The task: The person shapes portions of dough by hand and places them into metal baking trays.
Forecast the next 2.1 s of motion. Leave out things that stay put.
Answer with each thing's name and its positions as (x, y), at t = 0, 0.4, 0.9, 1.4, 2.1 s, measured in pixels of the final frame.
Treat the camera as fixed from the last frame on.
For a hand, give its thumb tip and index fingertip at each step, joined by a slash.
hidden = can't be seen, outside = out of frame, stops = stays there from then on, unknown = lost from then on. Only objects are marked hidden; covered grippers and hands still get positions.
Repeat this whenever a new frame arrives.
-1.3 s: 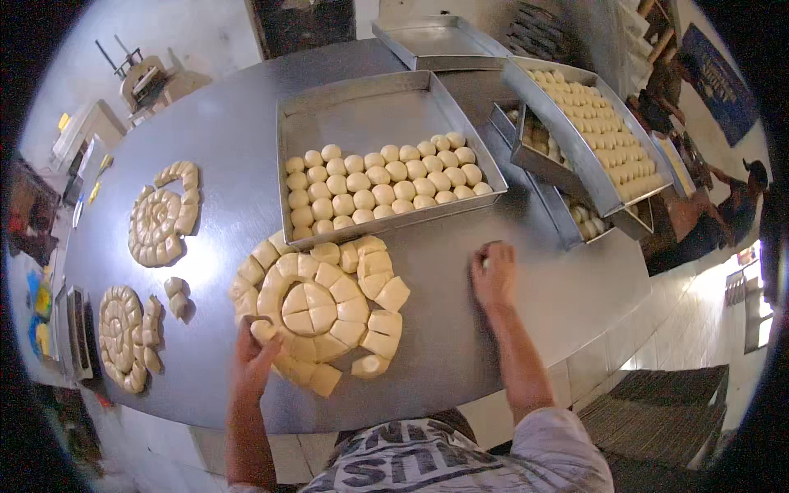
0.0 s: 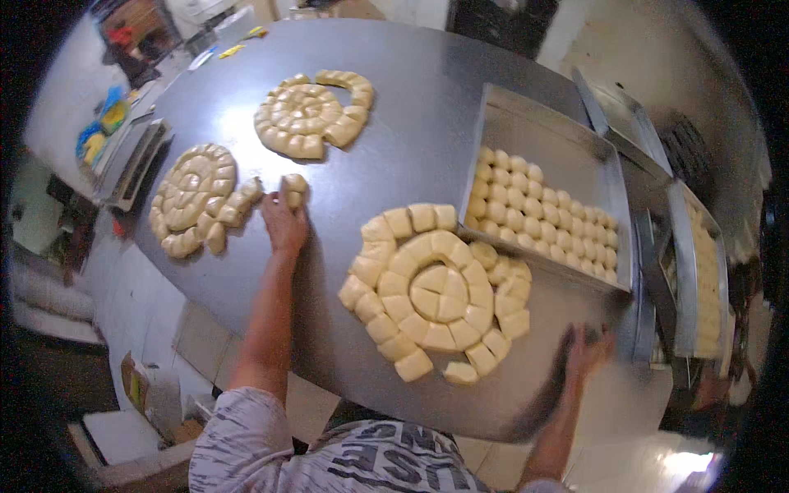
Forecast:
small dough portion: hidden (582, 324) (590, 364) (554, 181) (548, 180)
cut dough piece: (292, 200) (319, 272) (361, 282) (365, 273) hidden
cut dough piece: (295, 184) (295, 184) (295, 184) (295, 184) (278, 189)
left hand: (304, 207)/(287, 185) (309, 268)/(304, 257) (347, 282)/(341, 269) (351, 272)/(363, 270) (286, 191)/(284, 183)
right hand: (578, 338)/(593, 330) (575, 332)/(587, 330) (588, 359)/(598, 351) (544, 185)/(547, 178) (556, 332)/(570, 326)

